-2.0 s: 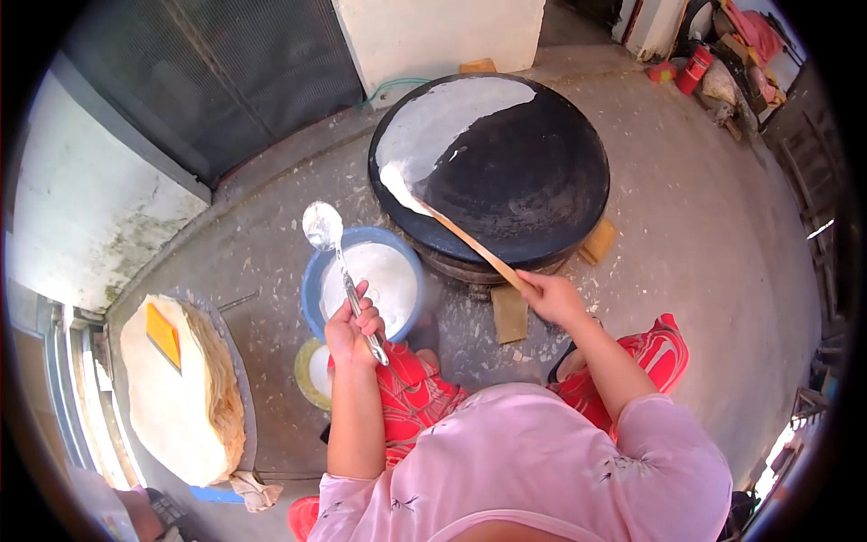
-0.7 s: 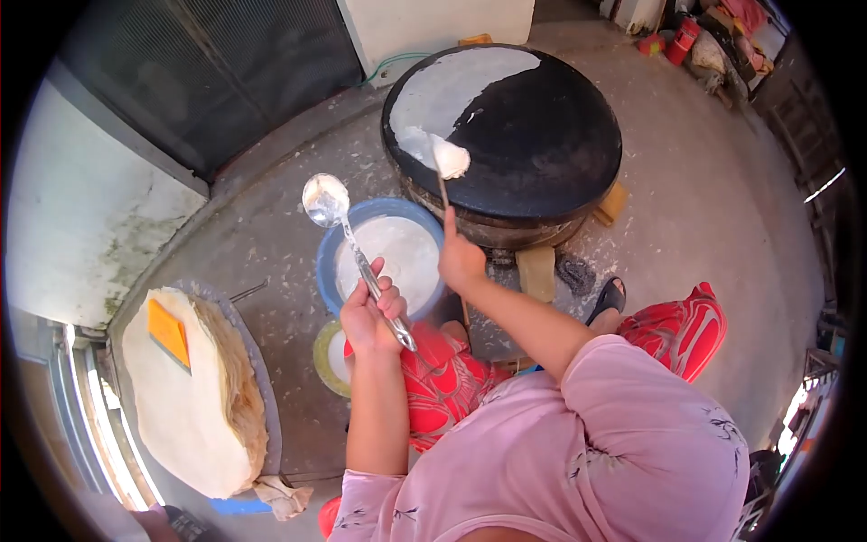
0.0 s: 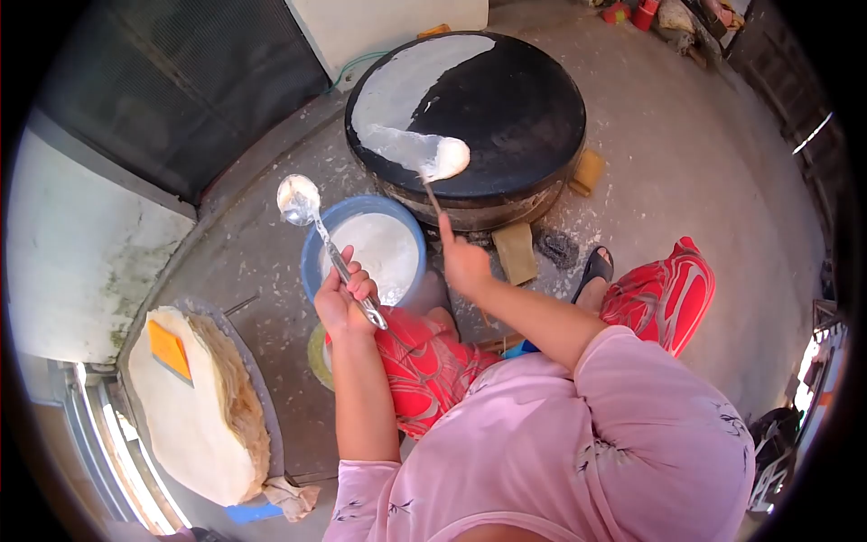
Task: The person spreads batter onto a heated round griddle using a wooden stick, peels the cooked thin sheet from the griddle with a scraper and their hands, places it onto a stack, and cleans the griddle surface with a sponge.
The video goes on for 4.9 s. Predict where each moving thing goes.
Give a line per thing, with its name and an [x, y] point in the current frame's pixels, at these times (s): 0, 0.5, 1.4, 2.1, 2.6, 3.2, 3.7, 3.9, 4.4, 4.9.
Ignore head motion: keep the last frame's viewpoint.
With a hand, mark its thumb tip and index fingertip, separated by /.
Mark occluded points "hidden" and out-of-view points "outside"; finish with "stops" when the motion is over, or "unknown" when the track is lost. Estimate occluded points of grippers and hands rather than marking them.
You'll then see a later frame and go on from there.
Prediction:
metal ladle: [327, 241] [334, 234] [352, 216] [367, 202] [376, 192] [376, 184] [371, 181] [377, 177] [374, 182] [360, 201]
wooden spreading stick: [444, 225] [506, 204] [560, 180] [595, 133] [581, 94] [573, 82] [570, 65] [524, 48] [539, 81] [565, 77]
left hand: [331, 267]/[348, 248] [340, 260]/[355, 244] [357, 243]/[372, 227] [368, 229]/[383, 213] [379, 217]/[392, 203] [378, 210]/[393, 194] [376, 208]/[390, 193] [379, 202]/[392, 186] [377, 212]/[393, 195] [364, 231]/[380, 213]
right hand: [460, 258]/[453, 216] [514, 249]/[511, 207] [581, 207]/[572, 188] [620, 163]/[607, 141] [601, 117]/[587, 102] [599, 97]/[582, 86] [597, 80]/[578, 66] [548, 58]/[532, 49] [552, 84]/[544, 82] [565, 93]/[560, 91]

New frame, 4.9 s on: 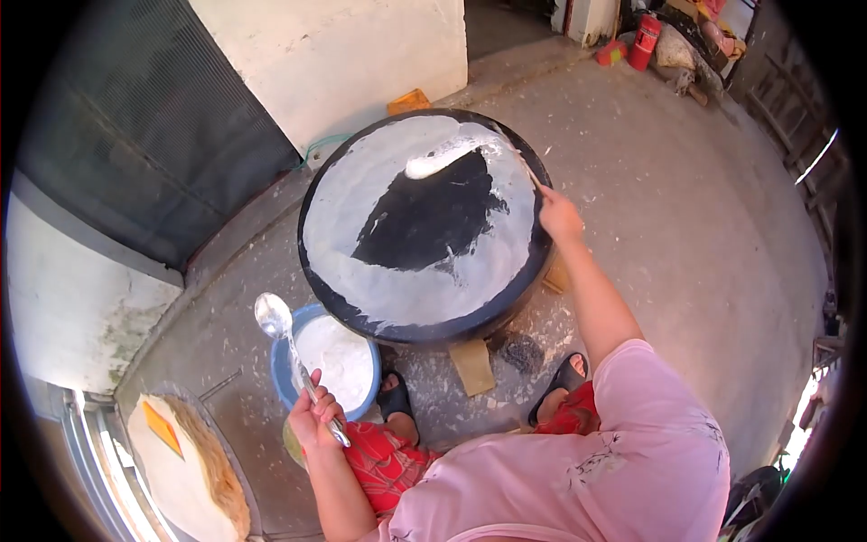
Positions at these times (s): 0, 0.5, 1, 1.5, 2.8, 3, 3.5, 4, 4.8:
wooden spreading stick: [534, 180] [455, 214] [466, 226] [469, 247] [470, 265] [510, 220] [520, 220] [527, 237] [489, 286]
right hand: [532, 203]/[527, 198] [470, 219]/[464, 211] [470, 237]/[463, 229] [477, 269]/[462, 256] [493, 277]/[484, 256] [521, 250]/[519, 227] [536, 227]/[529, 223] [525, 255]/[519, 248] [497, 298]/[484, 280]

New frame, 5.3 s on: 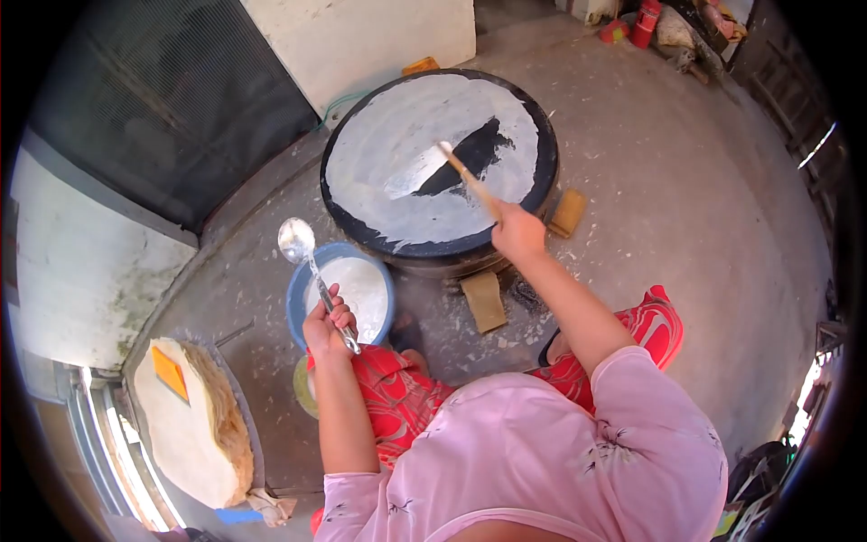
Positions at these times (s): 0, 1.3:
wooden spreading stick: [490, 205] [544, 171]
right hand: [502, 226]/[490, 205] [551, 191]/[549, 178]

